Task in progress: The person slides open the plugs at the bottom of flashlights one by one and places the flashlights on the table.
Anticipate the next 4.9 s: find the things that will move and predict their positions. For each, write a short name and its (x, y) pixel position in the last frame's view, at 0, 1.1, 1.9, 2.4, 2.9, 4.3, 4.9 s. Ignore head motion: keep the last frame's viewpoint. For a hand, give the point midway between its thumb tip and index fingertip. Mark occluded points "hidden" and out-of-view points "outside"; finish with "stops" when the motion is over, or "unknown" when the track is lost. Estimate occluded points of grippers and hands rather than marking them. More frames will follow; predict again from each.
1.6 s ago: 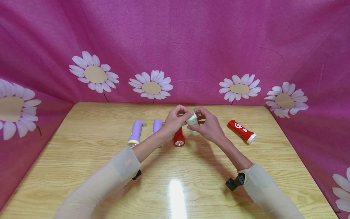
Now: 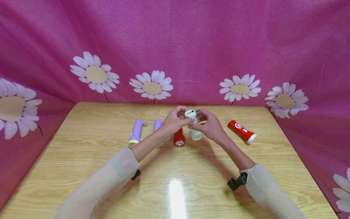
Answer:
left hand: (193, 116) (197, 114) (199, 116) (198, 115) (198, 116) (198, 119) (199, 123)
right hand: (192, 120) (197, 119) (200, 119) (200, 118) (200, 118) (201, 120) (203, 121)

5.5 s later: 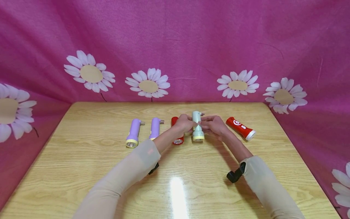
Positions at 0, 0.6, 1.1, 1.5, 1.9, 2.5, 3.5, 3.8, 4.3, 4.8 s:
right hand: (200, 121) (199, 123) (199, 123) (200, 123) (200, 123) (200, 123) (198, 123) (199, 123) (200, 122) (208, 115)

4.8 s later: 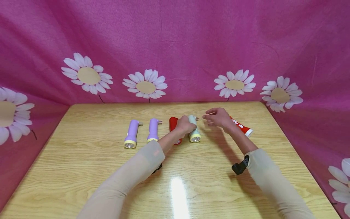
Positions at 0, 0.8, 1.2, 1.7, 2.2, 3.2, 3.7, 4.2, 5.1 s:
red flashlight with white logo: (238, 126) (238, 126) (238, 126) (238, 126) (238, 127) (239, 128) (239, 127) (234, 124) (229, 117)
left hand: (194, 125) (193, 125) (194, 125) (194, 125) (193, 125) (193, 125) (193, 125) (192, 123) (197, 111)
right hand: (205, 114) (222, 111) (228, 112) (233, 118) (232, 120) (233, 122) (232, 121) (229, 119) (226, 110)

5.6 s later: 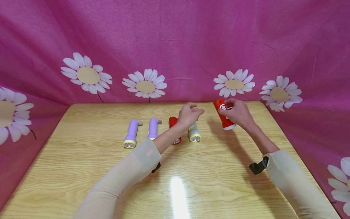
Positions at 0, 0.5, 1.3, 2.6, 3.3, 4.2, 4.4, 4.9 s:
red flashlight with white logo: (225, 114) (219, 114) (214, 116) (212, 117) stops
left hand: (202, 107) (206, 105) (209, 105) (209, 107) (209, 106) stops
right hand: (222, 107) (218, 107) (213, 108) (211, 111) (210, 111) (208, 113) stops

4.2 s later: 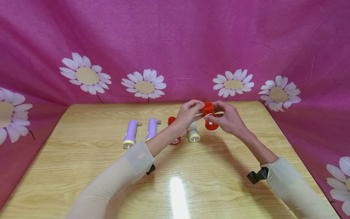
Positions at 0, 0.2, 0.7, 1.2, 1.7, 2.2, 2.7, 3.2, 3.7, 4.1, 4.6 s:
red flashlight with white logo: (210, 116) (209, 116) (208, 116) (209, 117) (210, 118) (209, 120) (211, 121) (213, 123) stops
left hand: (205, 105) (205, 105) (206, 106) (206, 106) (208, 109) (207, 109) (209, 111) (210, 115) stops
right hand: (208, 113) (207, 113) (205, 113) (206, 113) (207, 112) (207, 113) (210, 116) (212, 116) (215, 116) stops

